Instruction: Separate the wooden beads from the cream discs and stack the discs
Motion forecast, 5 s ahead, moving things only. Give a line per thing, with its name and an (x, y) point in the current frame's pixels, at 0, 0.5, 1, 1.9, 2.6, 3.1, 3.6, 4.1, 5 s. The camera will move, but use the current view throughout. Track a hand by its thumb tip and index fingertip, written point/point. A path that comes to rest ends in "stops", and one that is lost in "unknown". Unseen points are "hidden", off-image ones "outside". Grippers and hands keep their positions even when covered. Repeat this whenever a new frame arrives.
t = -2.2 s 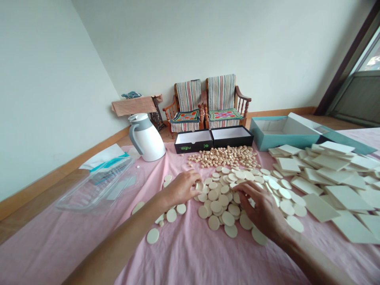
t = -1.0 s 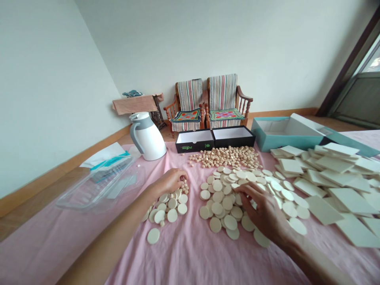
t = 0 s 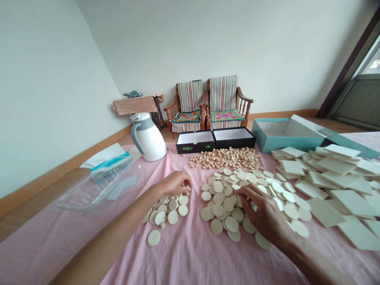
left hand: (185, 188)/(191, 189) (194, 162)/(198, 160) (185, 190)/(191, 192) (181, 189)/(187, 189) (190, 169)/(195, 167) (186, 188)/(191, 190) (193, 170)/(196, 169) (189, 187)/(193, 188) (181, 183)/(184, 185)

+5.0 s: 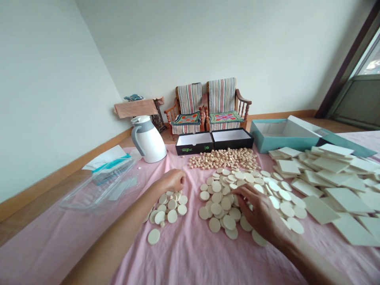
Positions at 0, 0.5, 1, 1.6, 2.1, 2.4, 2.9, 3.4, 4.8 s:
small wooden bead: hidden hidden hidden hidden hidden (173, 184) (189, 159) hidden hidden
left hand: (181, 184)/(184, 185) (176, 173)/(178, 172) (180, 177)/(181, 176) (165, 189)/(174, 186) (181, 182)/(188, 176) (170, 188)/(177, 189) (187, 165)/(192, 162) (177, 190)/(180, 191) (186, 178)/(190, 177)

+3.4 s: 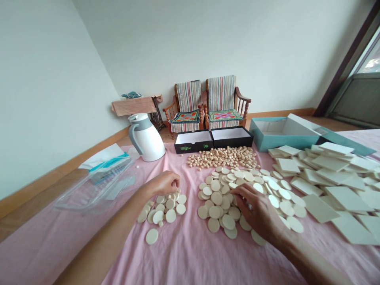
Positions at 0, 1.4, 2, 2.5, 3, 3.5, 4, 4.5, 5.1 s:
bunch of cream discs and beads: (164, 207) (164, 207) (164, 207) (164, 207) (164, 207) (164, 207) (164, 207) (169, 203) (185, 196)
left hand: (175, 189)/(178, 190) (185, 177)/(188, 176) (166, 190)/(171, 187) (183, 179)/(187, 176) (184, 181)/(183, 178) (163, 180)/(164, 179) (145, 181)/(147, 183) (127, 178)/(134, 181) (153, 192)/(156, 191)
right hand: (239, 197)/(231, 197) (238, 197)/(231, 196) (238, 197)/(232, 197) (238, 198)/(231, 197) (238, 198)/(232, 197) (238, 198)/(231, 193) (182, 229)/(179, 219) (122, 238)/(128, 220) (158, 201)/(157, 197)

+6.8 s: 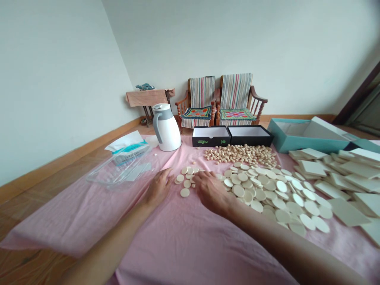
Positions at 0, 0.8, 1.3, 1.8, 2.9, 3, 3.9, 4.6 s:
left hand: (173, 176)/(174, 169) (182, 168)/(184, 163) (180, 168)/(185, 168) (182, 167)/(186, 169) (183, 167)/(186, 172) (184, 168)/(187, 172) (193, 177)/(198, 176) (197, 173)/(200, 173)
right hand: (200, 187)/(194, 185) (222, 199)/(210, 192) (218, 200)/(214, 204) (207, 201)/(201, 202) (195, 162)/(196, 158) (206, 159)/(206, 158) (246, 168)/(242, 170) (269, 170)/(263, 166)

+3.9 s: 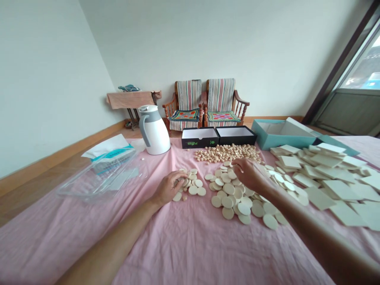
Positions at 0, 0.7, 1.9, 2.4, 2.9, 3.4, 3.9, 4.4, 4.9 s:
cream disc: hidden hidden hidden (193, 174) (203, 167) hidden hidden hidden hidden
left hand: (184, 180)/(189, 178) (188, 175)/(191, 175) (196, 173)/(197, 173) (197, 172)/(198, 172) (205, 162)/(206, 163) (197, 173)/(197, 176) (203, 173)/(206, 170) (198, 175)/(200, 175) (198, 165)/(199, 164)
right hand: (235, 167)/(232, 168) (255, 167)/(250, 163) (252, 169)/(246, 167) stops

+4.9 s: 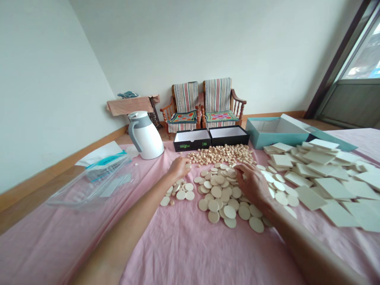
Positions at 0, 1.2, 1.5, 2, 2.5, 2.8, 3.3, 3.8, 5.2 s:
cream disc: hidden hidden (189, 187) (207, 175) hidden hidden hidden hidden hidden
cream disc: hidden hidden hidden hidden (187, 186) (195, 180) hidden hidden hidden
cream disc: (189, 196) (189, 196) (189, 196) (189, 196) (189, 196) (189, 196) (189, 197) (204, 180) hidden
left hand: (188, 168)/(190, 168) (202, 172)/(205, 170) (189, 193)/(196, 188) (204, 177)/(207, 171) (186, 190)/(195, 188) (194, 184)/(200, 180) (189, 201)/(198, 195) (207, 185)/(212, 178) (185, 198)/(192, 196)

